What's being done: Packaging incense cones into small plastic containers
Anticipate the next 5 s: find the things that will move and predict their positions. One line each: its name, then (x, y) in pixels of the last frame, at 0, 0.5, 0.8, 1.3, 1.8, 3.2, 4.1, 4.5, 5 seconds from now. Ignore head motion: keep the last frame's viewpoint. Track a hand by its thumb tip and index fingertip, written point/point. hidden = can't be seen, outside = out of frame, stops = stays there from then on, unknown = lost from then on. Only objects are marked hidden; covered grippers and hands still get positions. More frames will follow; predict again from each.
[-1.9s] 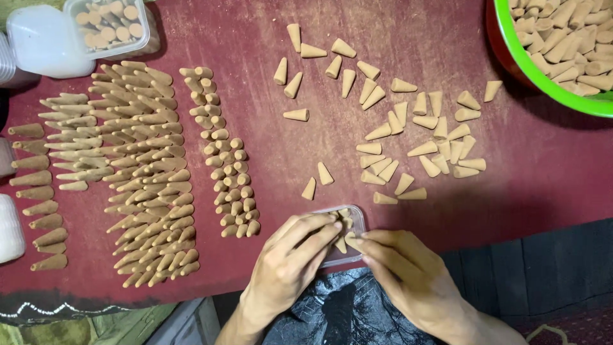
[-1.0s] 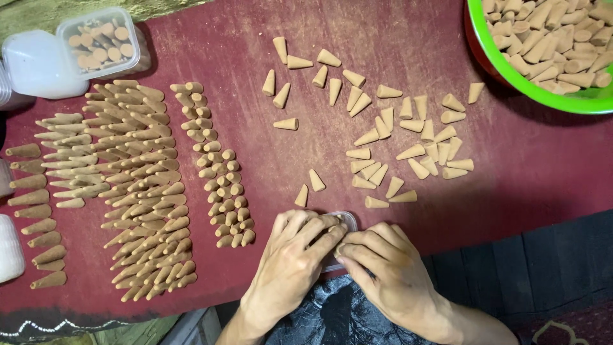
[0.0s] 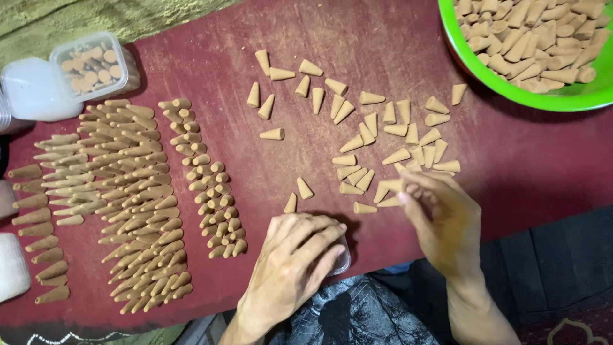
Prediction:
clear plastic container being filled: (328, 249) (348, 262) (337, 259) (318, 254) (311, 254) (316, 254) (329, 253) (321, 254) (306, 258)
tan incense cone: (391, 185) (392, 178) (393, 174) (395, 168) (395, 168) (395, 168) (395, 168) (388, 184) (319, 252)
tan incense cone: (437, 120) (437, 120) (435, 120) (389, 208) (325, 254) (332, 255) hidden hidden hidden
left hand: (344, 250)/(342, 226) (395, 229)/(395, 209) (397, 240)/(398, 213) (327, 263)/(327, 230) (312, 264)/(318, 249) (319, 264)/(318, 246) (357, 289)/(345, 228) (331, 289)/(315, 241) (305, 289)/(299, 250)
right hand: (400, 193)/(403, 169) (460, 133)/(452, 122) (446, 128)/(435, 111) (391, 219)/(385, 209) (324, 268)/(322, 256) (333, 278)/(335, 261) (411, 182)/(415, 164) (398, 196)/(402, 183) (318, 263)/(311, 252)

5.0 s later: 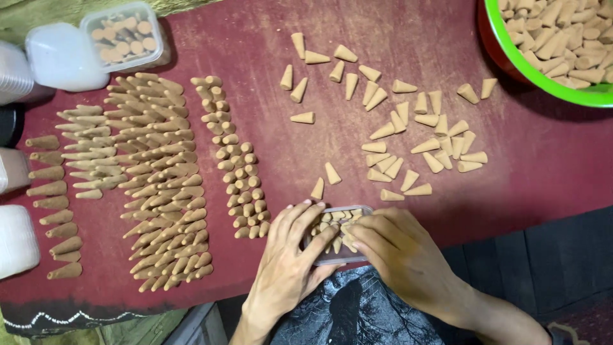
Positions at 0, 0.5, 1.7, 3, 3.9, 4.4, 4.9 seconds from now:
clear plastic container being filled: (342, 236) (333, 236) (364, 223) (375, 213) (376, 201) (363, 233) (356, 237)
tan incense cone: (420, 103) (420, 103) (420, 103) (420, 103) (409, 182) (375, 244) (382, 242)
left hand: (342, 265)/(334, 228) (335, 259)/(329, 227) (365, 246)/(347, 201) (382, 234)/(354, 190) (380, 228)/(355, 174) (366, 258)/(350, 205) (362, 261)/(344, 210)
right hand: (355, 240)/(348, 229) (344, 241)/(341, 229) (424, 175)/(432, 160) (451, 104)/(435, 92) (420, 187)/(409, 172) (382, 252)/(372, 239) (388, 253)/(382, 234)

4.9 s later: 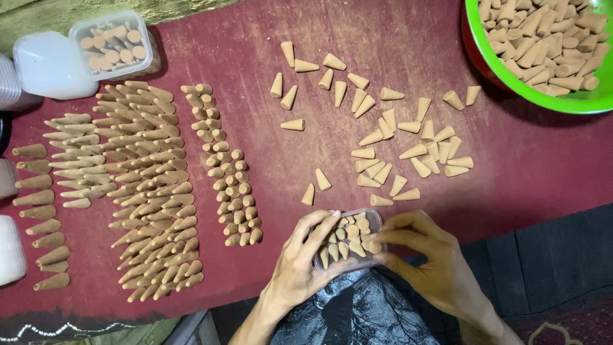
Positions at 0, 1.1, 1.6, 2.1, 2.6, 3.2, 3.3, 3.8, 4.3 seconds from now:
tan incense cone: (373, 245) (359, 248) hidden hidden hidden hidden hidden hidden hidden
right hand: (377, 256)/(371, 238) (354, 269)/(352, 246) (356, 262)/(349, 247) (354, 260)/(353, 254) (353, 257)/(346, 247) (353, 253)/(351, 250) (355, 249)/(349, 245) (358, 245)/(351, 245) (376, 242)/(371, 227)

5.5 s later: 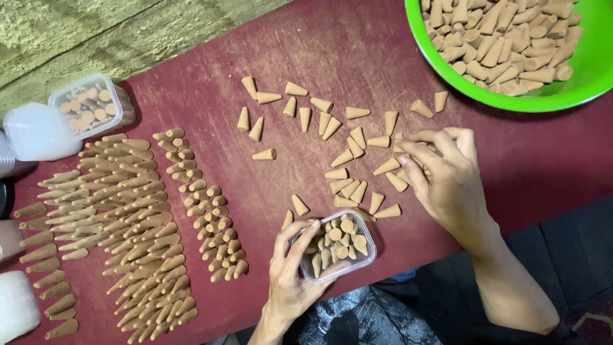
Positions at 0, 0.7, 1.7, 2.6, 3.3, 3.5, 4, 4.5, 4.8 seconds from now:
clear plastic container being filled: (335, 245) (326, 244) (311, 251) (319, 248) (323, 249) (322, 249) (324, 252) (316, 226) (284, 188)
tan incense cone: (398, 142) (378, 181) (300, 241) hidden hidden hidden hidden hidden hidden
left hand: (346, 265)/(313, 224) (338, 266)/(307, 225) (332, 270)/(298, 225) (324, 275)/(301, 225) (333, 269)/(305, 225) (336, 272)/(305, 222) (338, 267)/(294, 232) (334, 250)/(277, 204) (309, 204)/(245, 171)
right hand: (401, 158)/(396, 143) (378, 183)/(390, 169) (306, 259)/(301, 244) (316, 258)/(308, 258) (315, 262)/(313, 259) (332, 234)/(336, 227) (368, 162)/(370, 150) (364, 129)/(366, 114) (333, 115)/(335, 100)

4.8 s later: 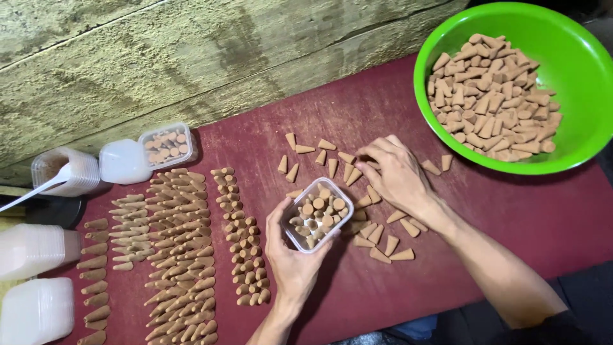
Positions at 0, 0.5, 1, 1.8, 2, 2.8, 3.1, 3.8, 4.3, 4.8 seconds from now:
clear plastic container being filled: (316, 216) (311, 208) (326, 223) (334, 240) (334, 238) (337, 234) (338, 236) (342, 234) (336, 231) (337, 233)
tan incense cone: (327, 145) (326, 143) (334, 205) (330, 245) (330, 246) (336, 244) stops
left hand: (335, 232)/(287, 199) (328, 223)/(279, 195) (343, 241)/(300, 204) (345, 254)/(310, 217) (341, 253)/(312, 217) (343, 254)/(315, 217) (342, 255)/(315, 218) (355, 255)/(317, 216) (349, 251)/(307, 215) (349, 253)/(306, 215)
right hand: (357, 164)/(359, 153) (325, 145)/(320, 136) (333, 222)/(335, 206) (326, 253)/(327, 246) (326, 252)/(330, 249) (331, 267)/(335, 247) (332, 266)/(332, 249) (401, 225)/(408, 219) (430, 229)/(441, 214) (426, 215)/(421, 197)

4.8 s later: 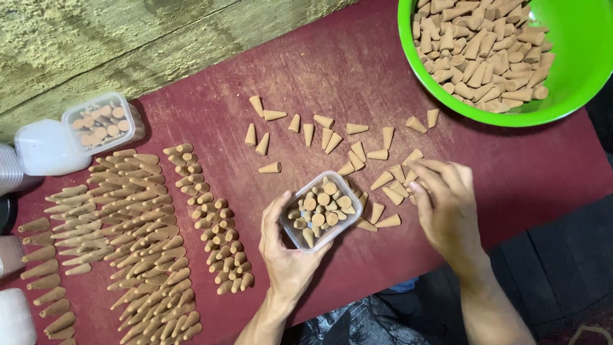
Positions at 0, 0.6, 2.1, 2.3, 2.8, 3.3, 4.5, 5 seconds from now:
clear plastic container being filled: (319, 212) (327, 215) (323, 220) (298, 210) (242, 206) (297, 207) (299, 205) (317, 211)
tan incense cone: (397, 172) (406, 185) (313, 240) (290, 231) (247, 229) (289, 229) (291, 228) (304, 231)
left hand: (334, 231)/(283, 196) (341, 237)/(294, 195) (328, 247)/(297, 204) (320, 230)/(258, 202) (271, 214)/(199, 208) (316, 225)/(265, 194) (322, 219)/(266, 193) (334, 229)/(284, 194)
right hand: (415, 182)/(409, 163) (404, 188)/(409, 178) (318, 259)/(316, 244) (346, 231)/(353, 218) (321, 237)/(318, 222) (367, 210)/(371, 205) (390, 168)/(392, 156) (383, 161)/(372, 155)

